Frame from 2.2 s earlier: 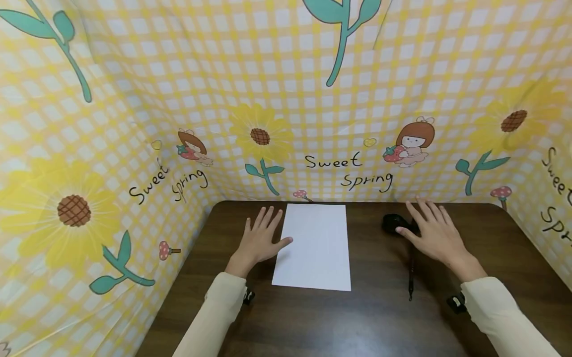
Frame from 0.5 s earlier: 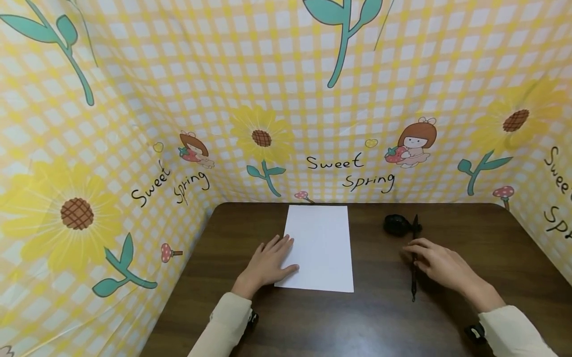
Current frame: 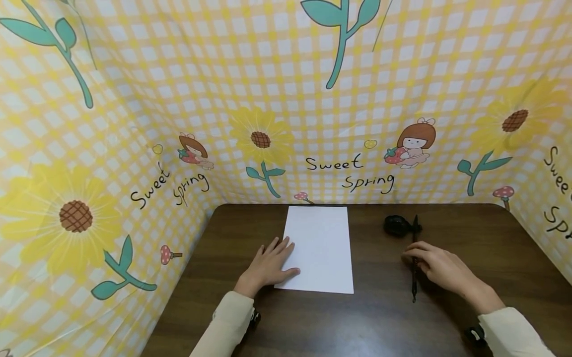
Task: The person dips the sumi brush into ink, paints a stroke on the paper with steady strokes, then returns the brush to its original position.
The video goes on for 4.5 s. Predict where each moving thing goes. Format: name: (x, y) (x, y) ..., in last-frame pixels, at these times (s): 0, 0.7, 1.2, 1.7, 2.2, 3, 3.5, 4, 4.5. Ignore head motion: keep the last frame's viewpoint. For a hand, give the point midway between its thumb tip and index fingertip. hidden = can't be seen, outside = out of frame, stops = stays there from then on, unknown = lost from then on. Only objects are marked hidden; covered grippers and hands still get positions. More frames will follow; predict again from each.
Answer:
dark sumi ink brush: (415, 258) (415, 258) (415, 259) (415, 258) (414, 256) (414, 250) (416, 238) (417, 229) (417, 220)
right hand: (399, 258) (400, 263) (400, 263) (400, 265) (401, 262) (399, 252) (401, 243) (402, 231) (399, 223)

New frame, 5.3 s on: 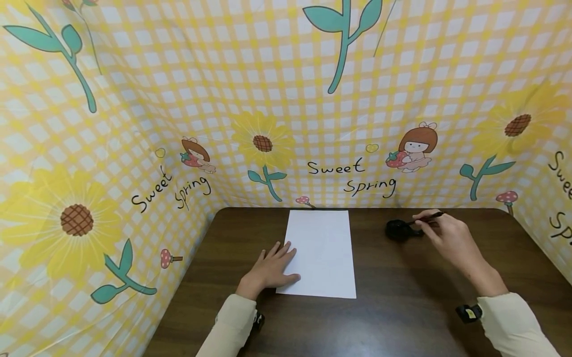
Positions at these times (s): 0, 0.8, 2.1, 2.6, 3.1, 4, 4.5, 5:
dark sumi ink brush: (423, 220) (428, 222) (430, 222) (430, 219) (434, 221) stops
right hand: (404, 221) (409, 222) (410, 224) (410, 219) (412, 221) (414, 225) (416, 222) (416, 220)

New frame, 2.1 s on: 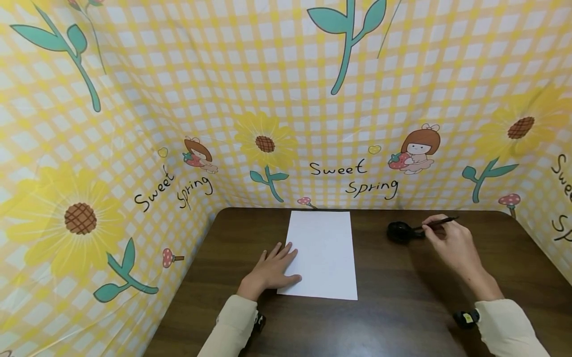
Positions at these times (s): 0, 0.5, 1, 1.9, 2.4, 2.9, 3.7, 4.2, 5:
dark sumi ink brush: (432, 224) (432, 221) (436, 223) (438, 227) (438, 225) (438, 223) (440, 220) (441, 220) (448, 224)
right hand: (412, 225) (412, 221) (414, 223) (416, 226) (418, 223) (419, 222) (420, 219) (421, 219) (429, 221)

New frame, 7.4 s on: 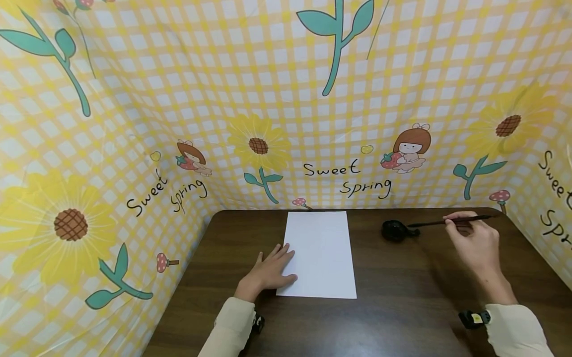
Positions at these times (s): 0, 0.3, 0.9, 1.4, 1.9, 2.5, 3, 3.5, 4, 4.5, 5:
dark sumi ink brush: (452, 221) (447, 223) (449, 224) (450, 224) (452, 223) (449, 217) (442, 214) (433, 209) (422, 206) (412, 204) (401, 203)
right hand: (434, 218) (428, 220) (430, 221) (431, 221) (433, 221) (432, 215) (426, 211) (415, 208) (404, 205) (394, 203) (383, 202)

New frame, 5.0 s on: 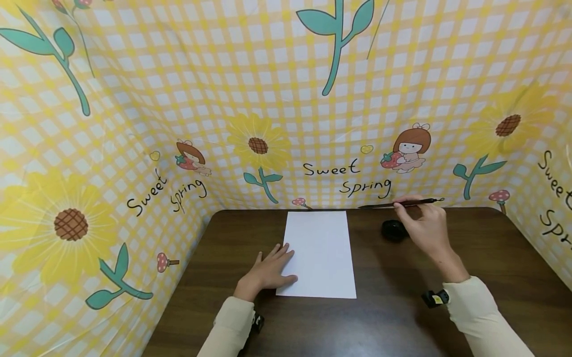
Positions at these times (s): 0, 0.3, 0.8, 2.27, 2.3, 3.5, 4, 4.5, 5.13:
dark sumi ink brush: (401, 203) (396, 204) (385, 204) (353, 214) (352, 214) (336, 226) (332, 230) (330, 233) (328, 237)
right hand: (383, 202) (379, 202) (368, 203) (337, 214) (337, 214) (320, 224) (316, 229) (314, 232) (312, 236)

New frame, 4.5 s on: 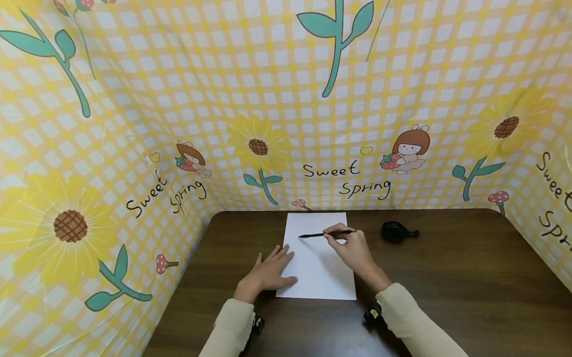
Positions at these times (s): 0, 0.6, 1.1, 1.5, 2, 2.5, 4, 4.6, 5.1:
dark sumi ink brush: (330, 234) (328, 238) (327, 239) (327, 239) (328, 239) (330, 240) (342, 240) (349, 240) (354, 239)
right hand: (314, 233) (312, 237) (312, 238) (313, 239) (313, 239) (315, 239) (328, 240) (335, 239) (340, 239)

